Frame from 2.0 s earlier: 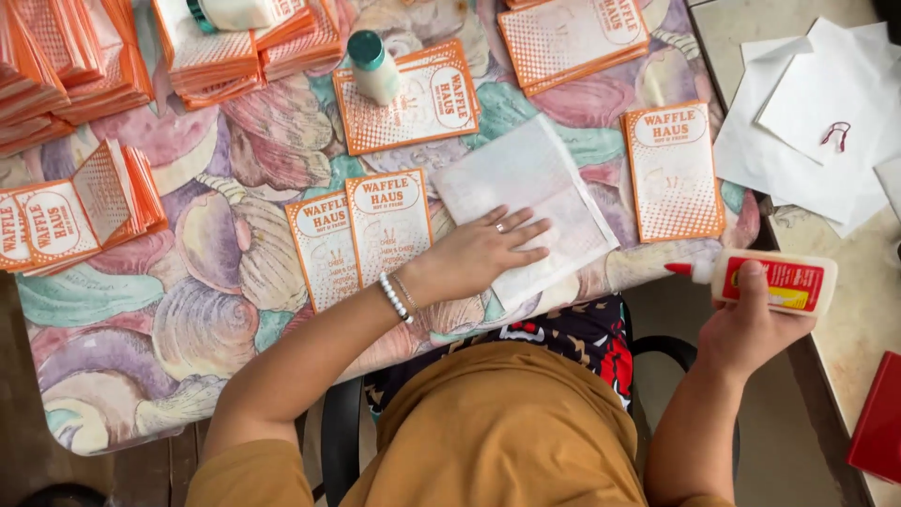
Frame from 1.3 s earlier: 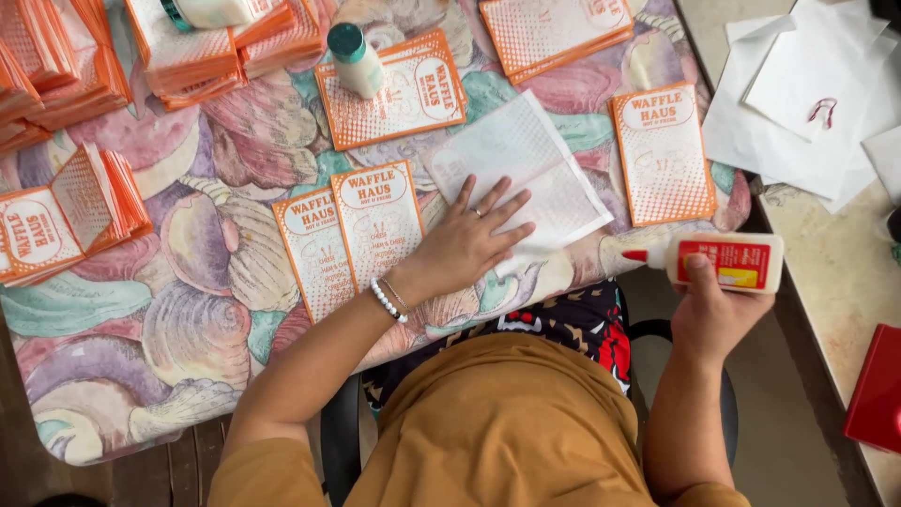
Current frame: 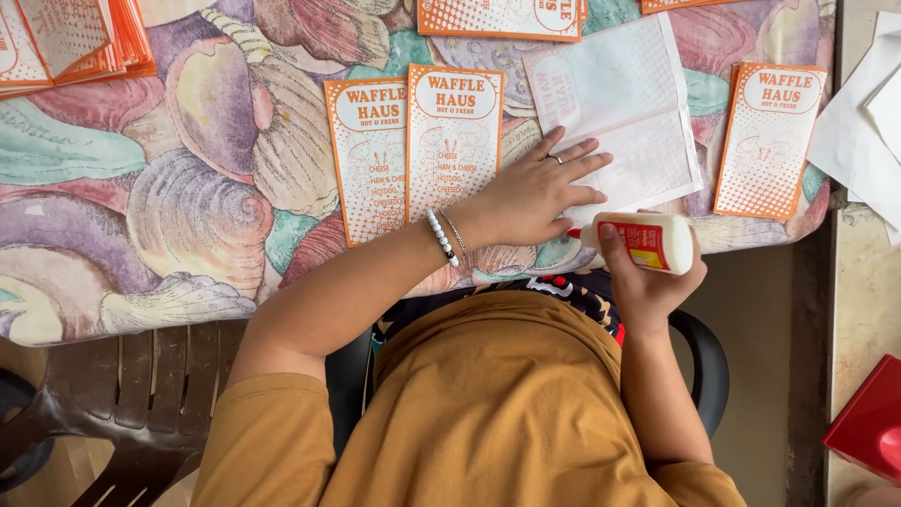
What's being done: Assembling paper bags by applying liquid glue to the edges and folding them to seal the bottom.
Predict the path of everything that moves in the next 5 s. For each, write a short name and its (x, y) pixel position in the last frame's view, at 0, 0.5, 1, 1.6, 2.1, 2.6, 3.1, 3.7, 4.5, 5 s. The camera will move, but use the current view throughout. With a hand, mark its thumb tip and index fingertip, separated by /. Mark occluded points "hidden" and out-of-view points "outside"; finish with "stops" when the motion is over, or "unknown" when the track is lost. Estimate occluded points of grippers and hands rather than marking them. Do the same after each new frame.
white glue bottle with red nozzle: (638, 241) (665, 234) (676, 232) (710, 218) (749, 214) (783, 201) (791, 201) (787, 208) outside outside
left hand: (565, 223)/(600, 200) (566, 222)/(600, 202) (568, 223)/(602, 203) (567, 222)/(604, 203) (566, 220)/(603, 204) (566, 221)/(603, 204) (567, 222)/(603, 205) (568, 222)/(601, 205) (588, 149)/(604, 97) (561, 143)/(568, 44)
right hand: (602, 227)/(647, 217) (631, 216)/(677, 213) (649, 214)/(686, 218) (684, 202)/(723, 212) (725, 196)/(792, 206) (765, 183)/(818, 195) (768, 183)/(813, 194) (763, 195)/(827, 210) outside/(898, 278) (894, 266)/outside

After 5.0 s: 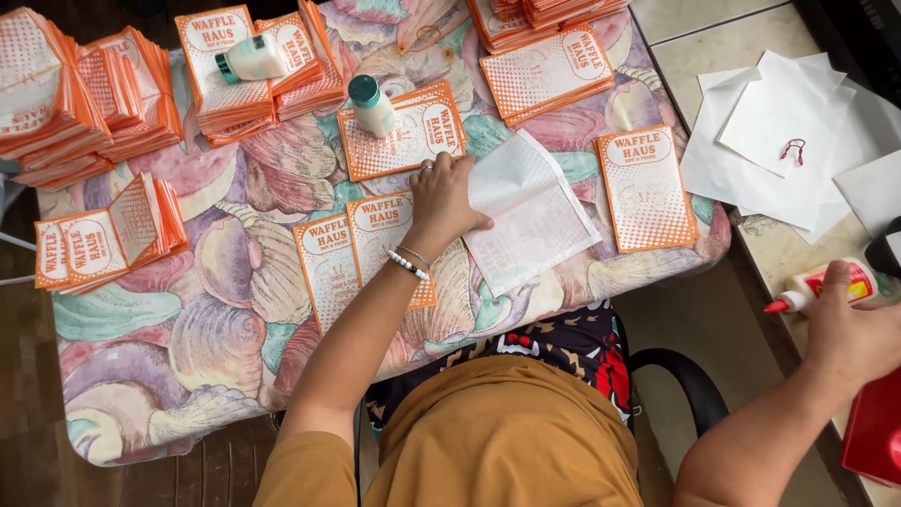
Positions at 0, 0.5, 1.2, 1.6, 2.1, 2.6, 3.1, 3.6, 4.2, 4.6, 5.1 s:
orange and white Waffle Haus paper bag: (525, 211) (534, 239) (542, 251) (540, 255) (541, 268) (543, 276) (561, 292) (583, 297) (568, 308) (562, 314) (510, 301)
left hand: (491, 228)/(471, 159) (503, 249)/(506, 233) (503, 269)/(475, 191) (498, 249)/(506, 242) (508, 266)/(512, 268) (472, 241)/(481, 211) (549, 289)/(546, 244) (565, 301)/(555, 260) (539, 277)/(541, 268) (530, 280)/(534, 272) (502, 272)/(509, 265)

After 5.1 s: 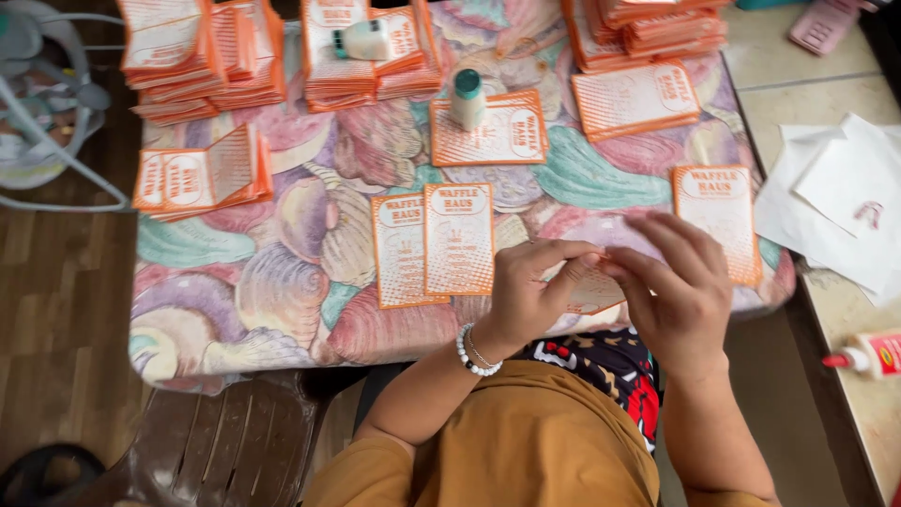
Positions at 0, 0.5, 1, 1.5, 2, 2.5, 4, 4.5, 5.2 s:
orange and white Waffle Haus paper bag: (591, 286) (559, 257) (595, 281) (621, 262) (625, 266) (626, 272) (574, 209) (627, 194) (710, 216)
left hand: (591, 256)/(596, 252) (516, 239)/(520, 227) (593, 248)/(595, 244) (556, 230)/(556, 220) (552, 231)/(553, 225) (550, 232)/(551, 228) (509, 171)/(511, 170) (537, 240)/(542, 235) (499, 287)/(497, 252)
right hand: (610, 260)/(620, 247) (597, 247)/(622, 183) (620, 276)/(639, 198) (698, 258)/(759, 219) (713, 260)/(772, 230) (715, 258)/(770, 231) (676, 174)/(719, 131) (638, 211)/(661, 177) (801, 152)/(840, 125)

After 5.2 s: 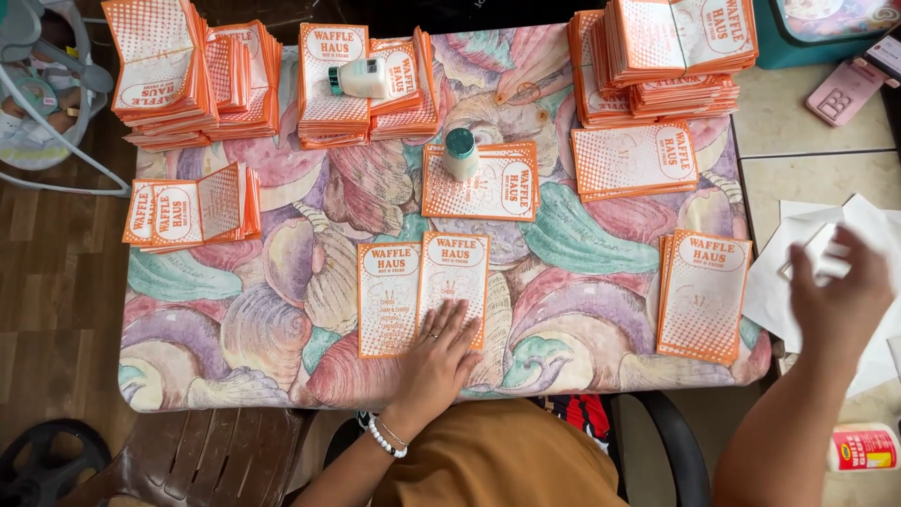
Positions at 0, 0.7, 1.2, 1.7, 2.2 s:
orange and white Waffle Haus paper bag: (453, 290) (476, 275) stops
left hand: (481, 355)/(481, 320) (497, 334)/(501, 303) stops
right hand: (799, 245)/(842, 225) (891, 75)/(883, 68) outside outside outside

